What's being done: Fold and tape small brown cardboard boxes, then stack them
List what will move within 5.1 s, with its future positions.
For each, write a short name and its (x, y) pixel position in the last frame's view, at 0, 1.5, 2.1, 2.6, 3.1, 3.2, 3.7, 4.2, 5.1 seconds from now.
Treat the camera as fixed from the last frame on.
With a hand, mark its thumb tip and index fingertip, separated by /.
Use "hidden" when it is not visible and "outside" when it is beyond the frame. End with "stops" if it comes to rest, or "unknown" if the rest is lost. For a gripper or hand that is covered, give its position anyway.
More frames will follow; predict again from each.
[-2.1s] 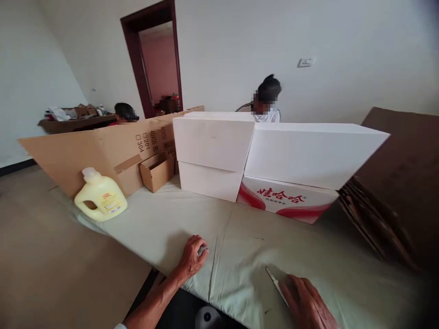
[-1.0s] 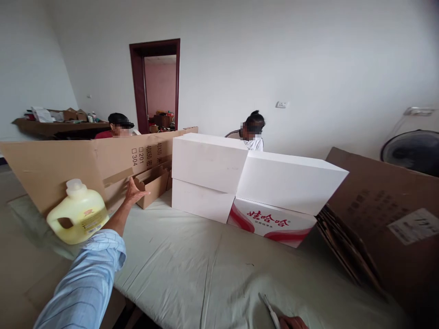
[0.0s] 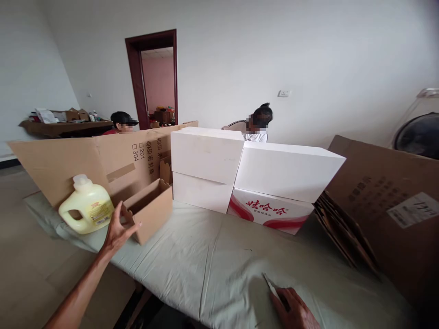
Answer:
small brown cardboard box: (149, 211) (209, 254) (207, 255) (194, 255) (192, 255) (193, 255) (207, 255) (212, 262) (217, 265)
white utility knife: (273, 290) (278, 316) (279, 262) (197, 243) (189, 240) (189, 238) (224, 242) (276, 235) (301, 317)
left hand: (141, 219)/(122, 200) (179, 275)/(175, 223) (182, 274)/(177, 228) (180, 268)/(179, 230) (181, 268)/(179, 230) (180, 268)/(179, 229) (182, 267)/(181, 231) (180, 262)/(180, 230) (187, 260)/(189, 248)
right hand: (270, 291)/(272, 297) (246, 248)/(242, 248) (284, 273)/(282, 279) (207, 245)/(210, 252) (198, 238)/(206, 245) (199, 236)/(207, 244) (225, 237)/(236, 247) (280, 237)/(277, 237) (244, 276)/(244, 258)

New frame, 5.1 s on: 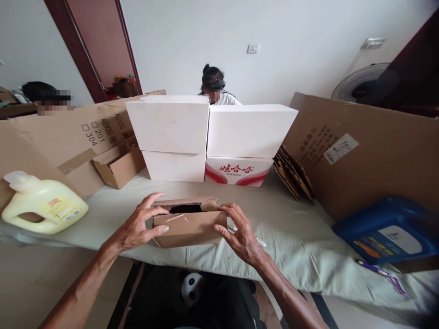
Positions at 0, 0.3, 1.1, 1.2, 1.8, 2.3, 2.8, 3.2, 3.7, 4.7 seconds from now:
small brown cardboard box: (190, 223) (190, 224) (190, 226) (190, 226) (191, 224) (187, 223) (193, 223) (187, 222) (187, 225) (180, 231)
left hand: (166, 226)/(169, 216) (178, 217)/(181, 215) (180, 207)/(182, 214) (177, 205)/(178, 214) (179, 203)/(180, 211) (131, 224)/(135, 221) (182, 199)/(182, 208) (138, 226)/(150, 215) (149, 235)/(171, 222) (146, 241)/(160, 230)
right hand: (216, 225)/(216, 212) (211, 222)/(214, 218) (212, 221)/(215, 221) (212, 222)/(215, 221) (212, 220)/(217, 222) (212, 220)/(217, 222) (212, 219)/(217, 223) (212, 224)/(215, 225) (218, 231)/(217, 236) unknown

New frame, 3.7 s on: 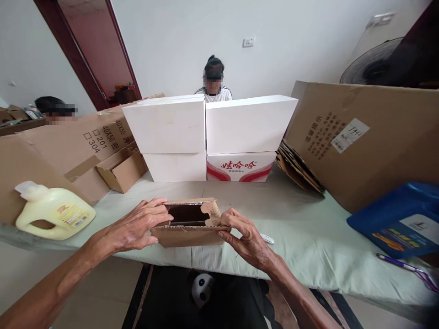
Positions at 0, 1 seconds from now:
small brown cardboard box: (189, 225) (182, 231)
left hand: (152, 237)/(173, 223) (149, 243)/(162, 231)

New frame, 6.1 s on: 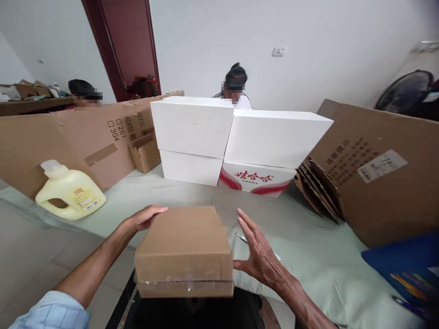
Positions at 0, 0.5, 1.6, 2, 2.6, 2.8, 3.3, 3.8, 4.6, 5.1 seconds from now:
small brown cardboard box: (158, 199) (191, 246) (195, 227) (191, 229) (188, 228) (186, 228) (186, 228) (194, 227) stops
white utility knife: (244, 239) (244, 239) (256, 234) (200, 225) (179, 224) (176, 222) (174, 221) (229, 214) (269, 261) (269, 261)
right hand: (226, 257)/(239, 217) (229, 284)/(231, 224) (261, 235)/(261, 241) (210, 225)/(210, 231) (188, 221)/(197, 231) (187, 218)/(194, 227) (190, 215)/(192, 223) (239, 207)/(248, 214) (240, 229)/(238, 221) (209, 227)/(209, 214)

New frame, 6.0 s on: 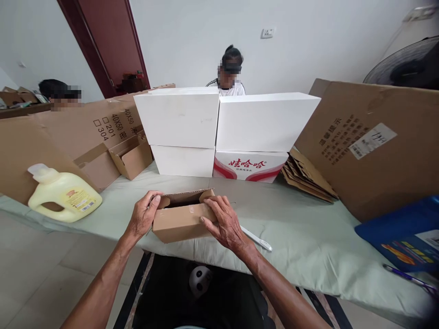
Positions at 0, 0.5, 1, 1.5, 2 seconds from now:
small brown cardboard box: (184, 217) (184, 213) (182, 214) (194, 208) (194, 208)
left hand: (159, 195)/(164, 197) (160, 186)/(154, 199) (165, 204)/(168, 204) (159, 220)/(152, 204) (164, 188)/(154, 177)
right hand: (201, 215)/(201, 204) (206, 219)/(204, 219) (199, 215)/(204, 214) (216, 208)/(217, 197) (223, 208)/(218, 204)

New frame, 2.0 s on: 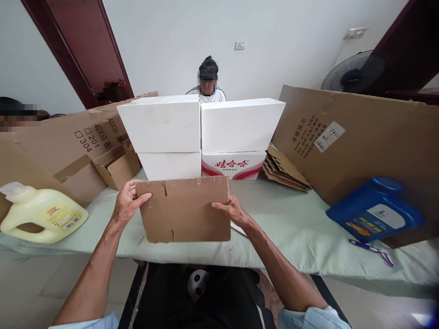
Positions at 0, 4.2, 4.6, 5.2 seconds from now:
small brown cardboard box: (119, 167) (149, 200) (182, 225) (177, 221)
left hand: (155, 194)/(145, 184) (108, 191)/(110, 200) (154, 208)/(155, 217) (149, 241)/(142, 209)
right hand: (213, 206)/(208, 204) (214, 220)/(215, 194) (203, 237)/(203, 194) (229, 223)/(229, 215)

